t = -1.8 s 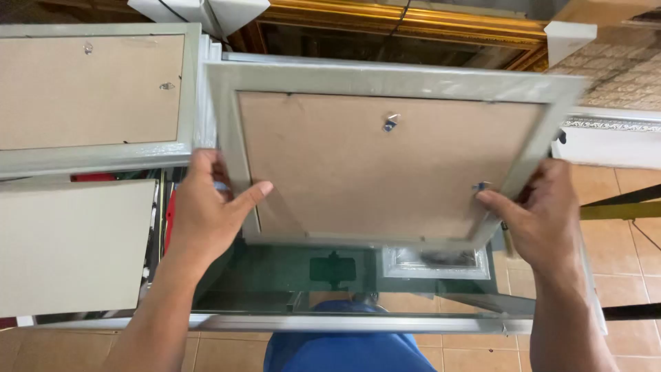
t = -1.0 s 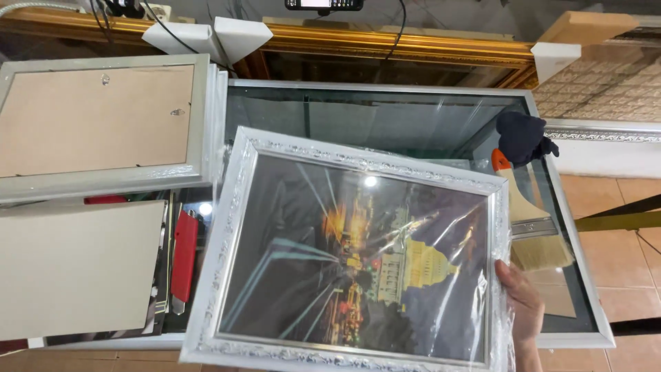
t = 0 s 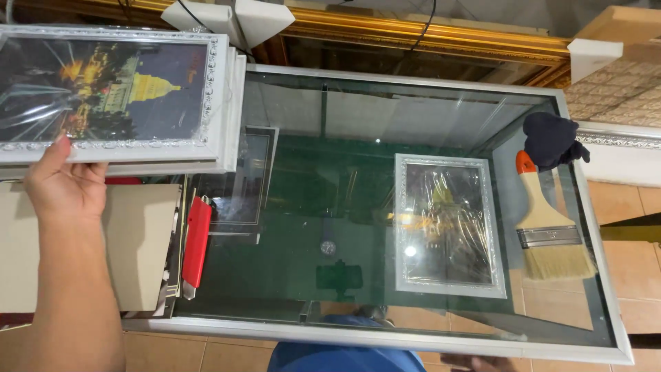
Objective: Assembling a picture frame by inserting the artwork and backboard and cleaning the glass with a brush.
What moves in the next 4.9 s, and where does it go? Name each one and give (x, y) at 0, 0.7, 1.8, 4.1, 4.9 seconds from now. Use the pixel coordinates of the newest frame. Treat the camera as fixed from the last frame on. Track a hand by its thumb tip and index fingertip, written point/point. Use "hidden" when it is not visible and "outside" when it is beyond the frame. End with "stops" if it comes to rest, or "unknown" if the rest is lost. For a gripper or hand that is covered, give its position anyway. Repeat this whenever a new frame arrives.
white ornate frame with finished picture: (101, 93) (105, 93) (163, 97) stops
white frame with loose plastic wrap: (447, 224) (445, 222) (435, 210) hidden (423, 89)
night scene picture print: (447, 224) (445, 222) (435, 210) (436, 235) (436, 235)
left hand: (63, 143)/(70, 125) (51, 138)/(70, 150) (348, 141)/(320, 111) (364, 146)/(338, 114) unknown
right hand: (482, 317)/(461, 299) (474, 291)/(467, 287) (458, 261)/(464, 246) unknown

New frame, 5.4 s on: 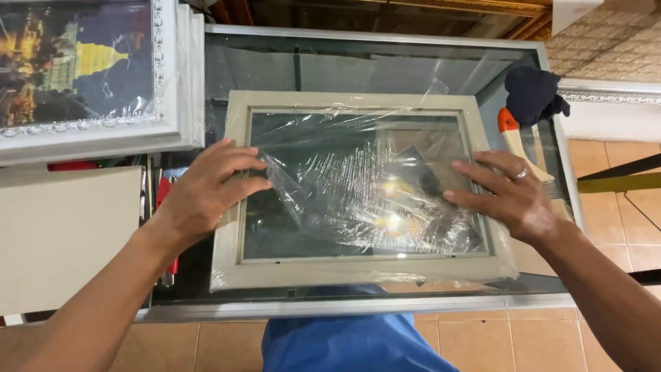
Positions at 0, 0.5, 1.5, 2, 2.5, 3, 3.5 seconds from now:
white frame with loose plastic wrap: (359, 188) (352, 181) (357, 173) stops
night scene picture print: (418, 207) (418, 207) (418, 207) (418, 207) (443, 280) hidden hidden
left hand: (250, 190)/(266, 184) (251, 175)/(270, 170) (255, 173)/(273, 168) (291, 217)/(301, 180) (295, 138)/(291, 143) (296, 69)/(290, 70) (322, 23)/(310, 36)
right hand: (462, 201)/(450, 195) (441, 193)/(424, 182) (463, 200)/(440, 186) (448, 272)/(437, 277) (471, 315)/(468, 307) unknown

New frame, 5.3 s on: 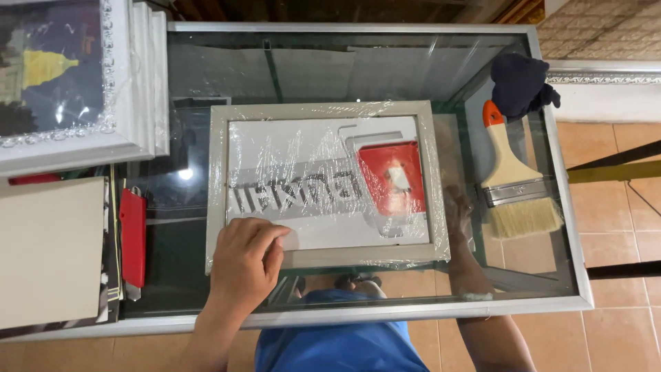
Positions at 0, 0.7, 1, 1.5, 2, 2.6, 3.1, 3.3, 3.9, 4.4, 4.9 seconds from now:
brown backboard with metal hangers: (446, 181) (444, 324) (426, 292) (381, 213) (318, 197) (329, 208) (327, 194) (330, 185) (337, 186) stops
red utility knife: (132, 241) (132, 241) (132, 241) (132, 241) (132, 241) (132, 241) (132, 241) (132, 241) (132, 241) (132, 241) (153, 228)
left hand: (278, 243)/(285, 233) (298, 230)/(292, 232) (310, 245)/(300, 240) (306, 276)/(310, 264) (312, 273)/(313, 260) (310, 273)/(317, 254) (313, 272)/(316, 255) (315, 270)/(315, 243) (269, 258)/(254, 224) (194, 231)/(179, 212) (177, 239)/(154, 223)
right hand: (438, 190)/(445, 197) (478, 314)/(471, 321) unknown

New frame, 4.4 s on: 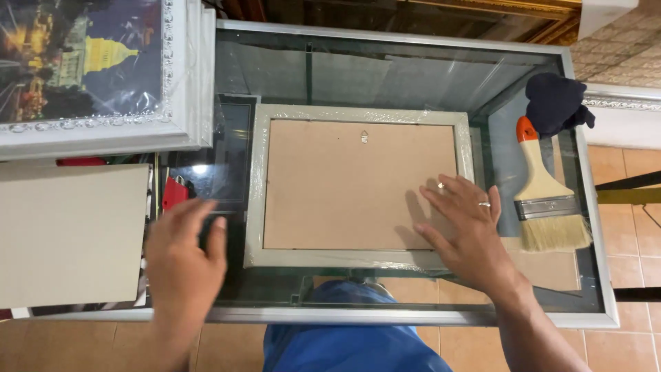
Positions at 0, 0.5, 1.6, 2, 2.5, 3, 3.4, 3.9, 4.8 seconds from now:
red utility knife: (175, 202) (192, 217) (247, 130) (244, 159) (252, 237) (441, 101) (359, 97) (301, 113) (449, 214)
left hand: (221, 223)/(208, 203) (205, 230)/(183, 213) (260, 118)/(258, 117) (258, 149)/(255, 149) (265, 235)/(260, 226) (447, 123)/(450, 110) (365, 120)/(368, 105) (315, 129)/(317, 115) (459, 220)/(454, 208)
right hand: (420, 231)/(423, 195) (406, 222)/(403, 193) (438, 142)/(444, 121) (442, 145)/(442, 124) (457, 137)/(453, 119) (483, 128)/(480, 103) (470, 131)/(473, 108) (476, 131)/(473, 110) (482, 121)/(464, 106)

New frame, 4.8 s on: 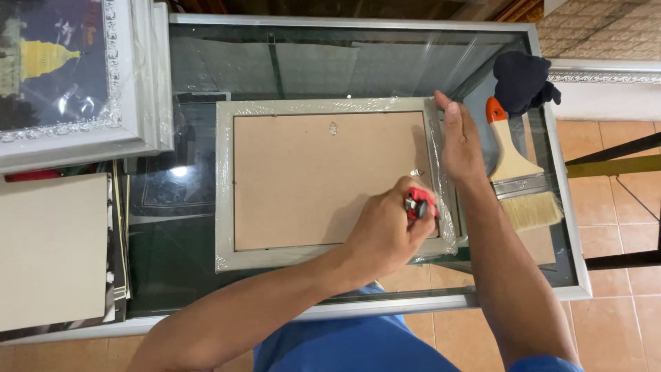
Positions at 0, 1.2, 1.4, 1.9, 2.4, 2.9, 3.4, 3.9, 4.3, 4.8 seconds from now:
red utility knife: (420, 204) (404, 238) (421, 227) (223, 245) (221, 143) (213, 217) (234, 242) (423, 118) (287, 119) (288, 113)
left hand: (434, 207)/(430, 196) (413, 250)/(419, 241) (429, 240)/(435, 230) (229, 255)/(246, 252) (235, 147)/(224, 134) (227, 212)/(221, 197) (253, 246)/(248, 226) (426, 127)/(437, 117) (293, 135)/(303, 124) (290, 125)/(279, 109)
right hand: (453, 106)/(436, 92) (442, 141)/(433, 110) (441, 141)/(434, 111) (442, 144)/(433, 114) (440, 142)/(433, 112) (441, 143)/(433, 112) (441, 144)/(440, 112) (437, 145)/(444, 114) (439, 145)/(443, 115) (290, 161)/(290, 99)

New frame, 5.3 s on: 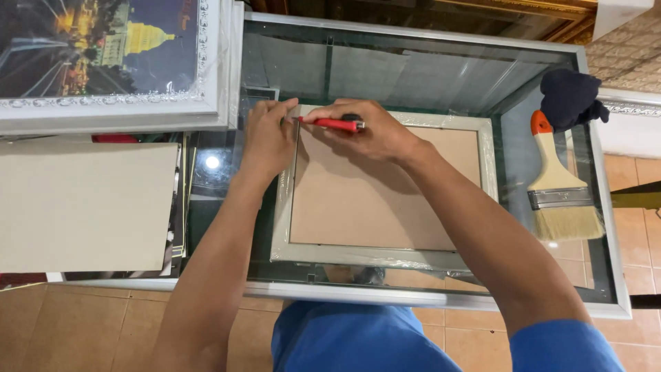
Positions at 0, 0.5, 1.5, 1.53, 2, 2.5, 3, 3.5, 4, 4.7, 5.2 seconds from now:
red utility knife: (333, 124) (502, 128) (520, 243) (512, 230) (334, 109) (322, 232) (444, 210) (546, 151) (319, 128) (237, 171) (237, 171)
left hand: (288, 123)/(297, 102) (298, 119)/(292, 106) (303, 113)/(290, 103) (302, 112)/(290, 102) (301, 109)/(296, 99) (298, 104)/(293, 99) (304, 109)/(290, 96) (306, 113)/(288, 88) (316, 147)/(308, 128) (320, 140)/(319, 126) (333, 117)/(329, 116)
right hand: (325, 133)/(314, 123) (479, 147)/(466, 126) (492, 250)/(491, 228) (488, 238)/(486, 221) (318, 119)/(322, 100) (310, 237)/(299, 217) (440, 233)/(415, 228) (519, 157)/(521, 176) (340, 129)/(333, 148) (458, 133)/(459, 122) (441, 127)/(448, 126)

